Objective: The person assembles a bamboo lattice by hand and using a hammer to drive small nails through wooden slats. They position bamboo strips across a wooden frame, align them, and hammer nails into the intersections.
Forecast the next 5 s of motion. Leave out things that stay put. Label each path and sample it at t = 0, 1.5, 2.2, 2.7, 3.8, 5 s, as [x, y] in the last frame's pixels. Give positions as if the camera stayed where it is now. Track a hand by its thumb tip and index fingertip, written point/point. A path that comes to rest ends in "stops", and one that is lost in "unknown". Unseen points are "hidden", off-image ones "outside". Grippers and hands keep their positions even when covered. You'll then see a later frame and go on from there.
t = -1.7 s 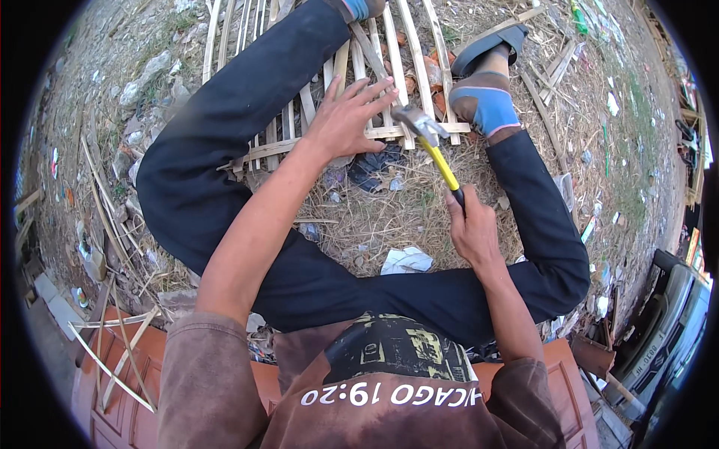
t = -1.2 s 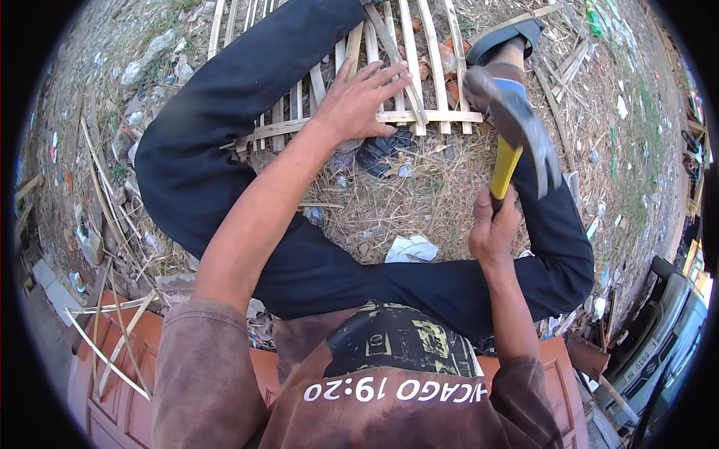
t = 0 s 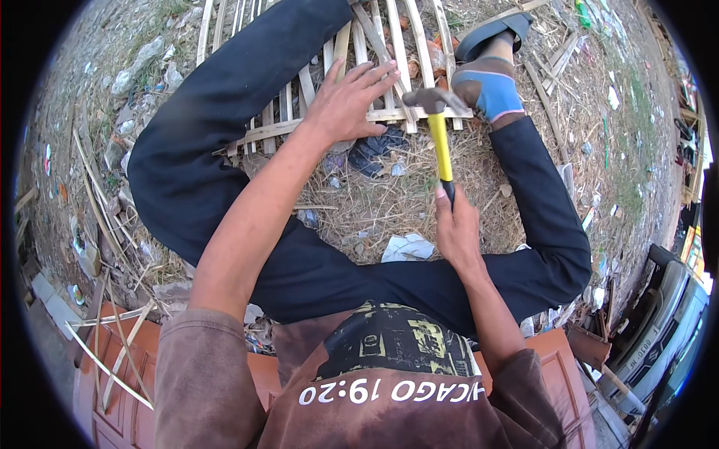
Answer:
claw hammer with yellow and black handle: [442, 152] [480, 165] [483, 182] [429, 170] [434, 102] hidden
bamboo slat lattice panel: [339, 45] [343, 28] [338, 31] [317, 32] [370, 22] outside
left hand: [374, 125]/[396, 73] [368, 123]/[367, 87] [214, 129]/[192, 127] [205, 130]/[208, 134] [215, 129]/[205, 135] [95, 105]/[94, 106]
right hand: [439, 188]/[441, 198] [450, 191]/[448, 205] [431, 235]/[439, 242] [395, 226]/[408, 232] [422, 154]/[433, 144] [555, 186]/[553, 183]

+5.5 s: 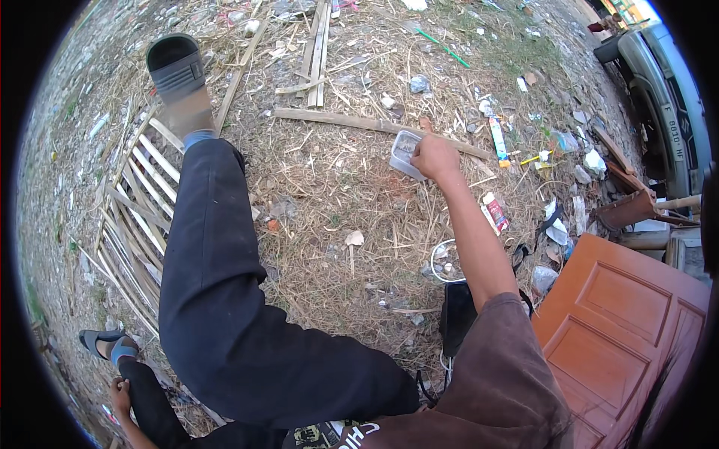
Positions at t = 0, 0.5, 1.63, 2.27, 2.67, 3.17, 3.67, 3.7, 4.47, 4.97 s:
small metal nail: hidden hidden hidden hidden hidden hidden hidden hidden [159, 214] [179, 273]
left hand: [124, 380]/[122, 379] [126, 381]/[122, 379] [105, 375]/[101, 367] [123, 373]/[118, 368] [126, 374]/[116, 365] [126, 376]/[117, 368] [129, 378]/[119, 369] [129, 379]/[120, 369] [125, 295]/[121, 277] [173, 280]/[171, 266]
right hand: [416, 161]/[420, 152] [407, 160]/[395, 150] [431, 164]/[434, 151] [431, 161]/[441, 146] [402, 165]/[396, 157] [400, 167]/[399, 162] [411, 160]/[409, 157] [413, 159]/[411, 156] [164, 227]/[166, 219] [180, 279]/[181, 272]

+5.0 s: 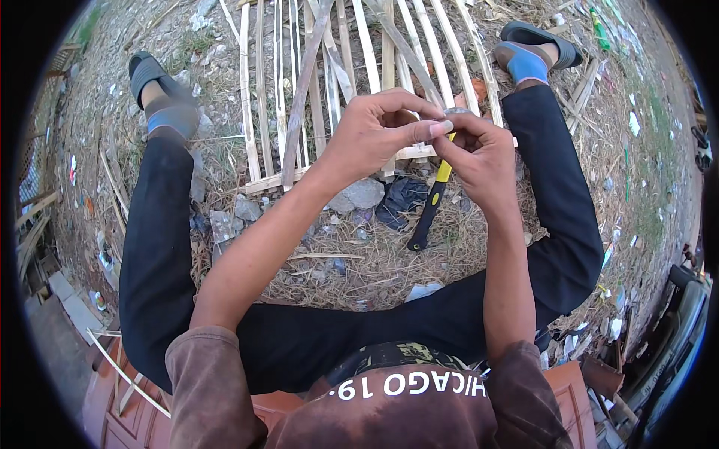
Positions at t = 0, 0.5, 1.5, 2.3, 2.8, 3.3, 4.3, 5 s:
claw hammer with yellow and black handle: [440, 180] [440, 180] [460, 169] [437, 148] [461, 147] [457, 149] [466, 148] [422, 193]
bamboo slat lattice panel: [359, 70] [359, 70] [359, 70] [364, 71] [370, 69] [364, 74] [350, 91] [356, 98]
small metal nail: [445, 130] [403, 138] [278, 161] [269, 158] [280, 170] [255, 180] [304, 205] [349, 195]
left hand: [437, 130]/[438, 113] [389, 139]/[388, 134] [280, 160]/[276, 157] [270, 164]/[268, 161] [278, 172]/[277, 176] [256, 178]/[259, 187] [314, 207]/[307, 207] [345, 199]/[343, 195]
right hand: [437, 135]/[438, 129] [423, 156]/[425, 149] [449, 188]/[451, 193] [422, 161]/[425, 159] [445, 154]/[445, 159] [440, 158]/[440, 158] [461, 157]/[462, 152] [420, 228]/[425, 214]

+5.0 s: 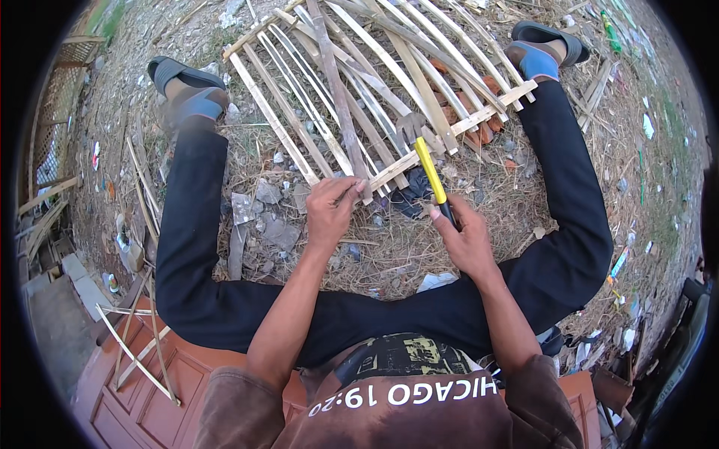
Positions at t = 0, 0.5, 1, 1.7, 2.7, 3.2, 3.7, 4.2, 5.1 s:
claw hammer with yellow and black handle: [434, 180] [432, 194] [444, 185] [426, 130] [511, 158] [497, 102] [489, 83] [492, 94] [428, 165]
bamboo slat lattice panel: [371, 88] [390, 85] [390, 85] [398, 61] [393, 70] [393, 65] [377, 61] [370, 61] [361, 75]
small metal nail: [364, 183] [365, 180] [356, 170] [362, 152] [360, 163] [354, 157] [357, 148] [356, 146] [356, 158]
left hand: [360, 186]/[358, 182] [361, 186]/[360, 178] [354, 175]/[350, 172] [359, 155]/[357, 154] [359, 165]/[353, 165] [351, 155]/[349, 156] [356, 149]/[353, 149] [358, 149]/[355, 148] [353, 163]/[351, 158]
right hand: [431, 213]/[437, 202] [431, 228]/[436, 216] [431, 200]/[431, 201] [413, 142]/[407, 141] [488, 159]/[490, 163] [469, 99]/[476, 96] [478, 94]/[484, 85] [482, 111]/[483, 104] [425, 198]/[433, 197]

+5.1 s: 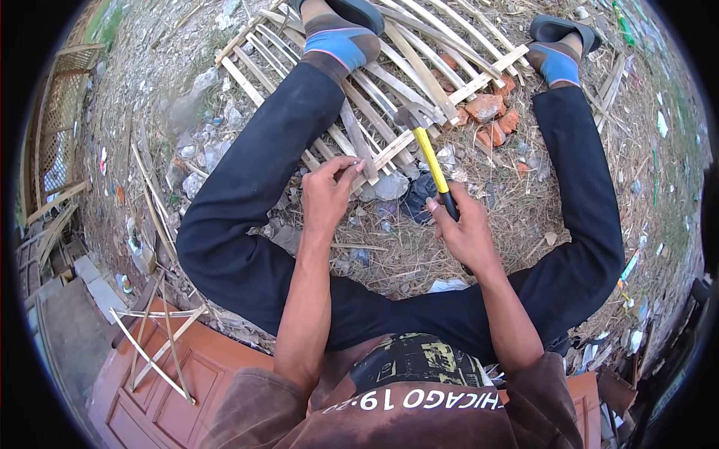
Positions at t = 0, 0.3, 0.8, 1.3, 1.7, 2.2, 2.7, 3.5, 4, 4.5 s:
claw hammer with yellow and black handle: [435, 171] [435, 183] [427, 191] [414, 194] [417, 195] [414, 200] [410, 197] [412, 192] [409, 188] [413, 182]
small metal nail: [361, 163] [367, 156] [371, 156] stops
left hand: [358, 169]/[355, 162] [363, 163]/[362, 153] [367, 162]/[365, 154] [369, 163]/[366, 155] stops
right hand: [432, 205]/[440, 204] [432, 217]/[442, 214] [427, 227]/[438, 221] [422, 227]/[430, 218] [423, 228]/[435, 224] [421, 228]/[433, 222] [420, 228]/[431, 222] [420, 225]/[431, 219] [415, 224]/[430, 219] [420, 224]/[434, 223]

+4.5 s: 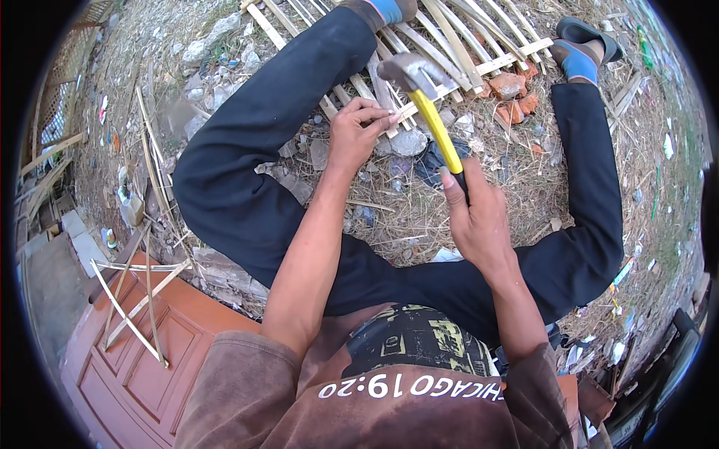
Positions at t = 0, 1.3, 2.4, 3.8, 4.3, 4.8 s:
claw hammer with yellow and black handle: [440, 135] [439, 140] [458, 152] [435, 148] [441, 144] [478, 171]
small metal nail: [395, 114] [397, 114] [391, 106] [395, 113] [394, 111] [411, 143]
left hand: [392, 121]/[388, 112] [393, 119]/[390, 111] [389, 111]/[387, 107] [392, 117]/[388, 109] [391, 115]/[386, 108] [409, 146]/[405, 140]
right hand: [443, 177]/[456, 180] [442, 176]/[456, 180] [454, 188]/[460, 195] [435, 180]/[447, 186] [438, 179]/[447, 187] [473, 200]/[475, 214]

